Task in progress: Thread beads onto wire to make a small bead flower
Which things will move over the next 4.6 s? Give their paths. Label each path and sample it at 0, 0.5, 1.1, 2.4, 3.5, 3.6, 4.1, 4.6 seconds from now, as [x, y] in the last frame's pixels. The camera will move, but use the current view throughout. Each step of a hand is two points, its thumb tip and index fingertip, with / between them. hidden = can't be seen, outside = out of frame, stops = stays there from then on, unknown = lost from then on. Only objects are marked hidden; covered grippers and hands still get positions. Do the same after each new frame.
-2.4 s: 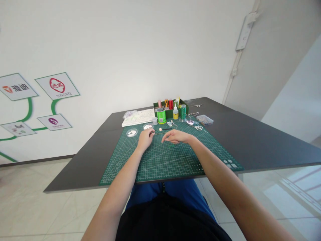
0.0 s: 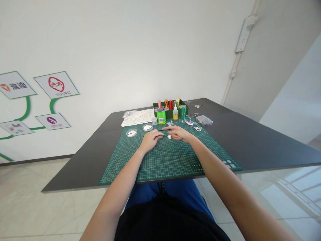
small pale bead flower on a wire stem: [169, 137] [167, 133] [149, 121] [164, 127] [154, 124] [153, 124] [150, 120] [149, 120]
left hand: [162, 136]/[165, 136] [162, 135]/[162, 133] [149, 127]/[148, 124] [161, 133]/[161, 130] [153, 128]/[152, 125] [153, 128]/[152, 125] [150, 127]/[149, 124] [149, 127]/[148, 124]
right hand: [168, 133]/[162, 130] [171, 127]/[168, 126] [175, 127]/[173, 126] [161, 135]/[159, 134] [172, 129]/[171, 130] [173, 129]/[173, 130] [180, 128]/[180, 129] [187, 129]/[187, 127]

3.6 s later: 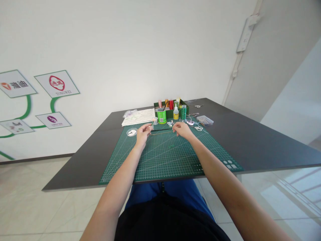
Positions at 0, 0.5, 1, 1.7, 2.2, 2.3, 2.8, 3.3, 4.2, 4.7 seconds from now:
small pale bead flower on a wire stem: [153, 123] [151, 120] [150, 120] [158, 123] [164, 127] [164, 127] [163, 126] [162, 127] [164, 134] [170, 139]
left hand: [153, 127]/[152, 124] [151, 127]/[150, 124] [150, 127]/[149, 124] [157, 129]/[155, 127] [161, 133]/[161, 130] [162, 133]/[161, 130] [161, 132]/[160, 129] [160, 132]/[159, 130] [160, 137]/[163, 135] [162, 140]/[165, 139]
right hand: [174, 128]/[174, 130] [180, 127]/[180, 129] [187, 129]/[188, 127] [169, 129]/[166, 124] [160, 137]/[158, 131] [159, 136]/[158, 132] [162, 132]/[160, 133] [163, 135]/[159, 134] [164, 134]/[161, 136] [166, 131]/[162, 131]

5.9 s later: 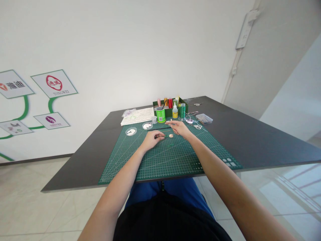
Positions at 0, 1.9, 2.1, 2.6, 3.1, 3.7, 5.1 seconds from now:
small pale bead flower on a wire stem: [171, 136] [166, 128] [166, 127] [164, 125] [161, 123] [155, 122] [168, 137]
left hand: [164, 138]/[165, 137] [162, 133]/[161, 131] [161, 132]/[161, 131] [160, 131]/[160, 128] [159, 130]/[159, 127] [154, 128]/[154, 126] [161, 139]/[164, 138]

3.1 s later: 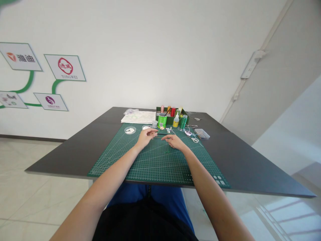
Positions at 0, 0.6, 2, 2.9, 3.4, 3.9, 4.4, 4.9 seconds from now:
small pale bead flower on a wire stem: [161, 129] [156, 126] [165, 144] [167, 145] [168, 144] [169, 141] [166, 135] [165, 133]
left hand: [158, 134]/[158, 132] [153, 131]/[153, 129] [158, 143]/[161, 144] [161, 145]/[163, 146] [162, 145]/[163, 144] [163, 142]/[163, 141] [161, 139]/[161, 136] [160, 137]/[161, 135]
right hand: [165, 140]/[161, 141] [165, 142]/[160, 142] [165, 139]/[159, 139] [167, 135]/[162, 133] [167, 135]/[163, 133] [167, 136]/[162, 134] [166, 139]/[161, 138] [165, 141]/[161, 140]

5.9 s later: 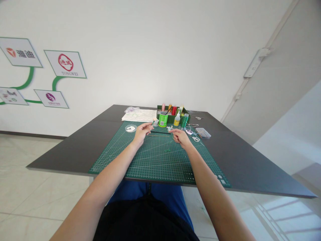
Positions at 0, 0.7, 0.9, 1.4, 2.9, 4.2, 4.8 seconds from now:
small pale bead flower on a wire stem: [155, 121] [153, 120] [155, 121] [163, 128] [153, 122] [145, 118] [142, 117]
left hand: [153, 127]/[153, 124] [152, 126]/[151, 123] [153, 128]/[153, 124] [159, 134]/[160, 131] [152, 128]/[152, 124] [145, 123]/[144, 120] [143, 122]/[142, 119]
right hand: [172, 133]/[169, 132] [176, 135]/[174, 132] [176, 133]/[174, 129] [159, 140]/[157, 132] [175, 135]/[174, 136] [187, 134]/[186, 133] [191, 135]/[190, 134]

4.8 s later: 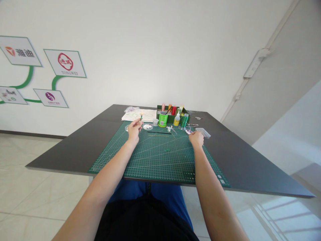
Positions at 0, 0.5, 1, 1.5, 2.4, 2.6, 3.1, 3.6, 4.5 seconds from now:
small pale bead flower on a wire stem: [142, 116] [157, 122] [162, 128] [163, 128] [160, 128] [161, 130] [165, 141] [167, 143] [169, 143]
left hand: [143, 121]/[142, 119] [155, 129]/[154, 126] [159, 133]/[159, 131] [159, 134]/[159, 131] [155, 133]/[156, 131] [156, 134]/[157, 132] [158, 140]/[161, 140] [161, 143]/[164, 143] [163, 143]/[164, 142]
right hand: [191, 135]/[190, 134] [174, 131]/[174, 123] [161, 138]/[159, 128] [160, 137]/[158, 132] [162, 136]/[158, 137] [164, 136]/[160, 136] [167, 133]/[162, 133] [169, 131]/[164, 128] [169, 131]/[165, 128]

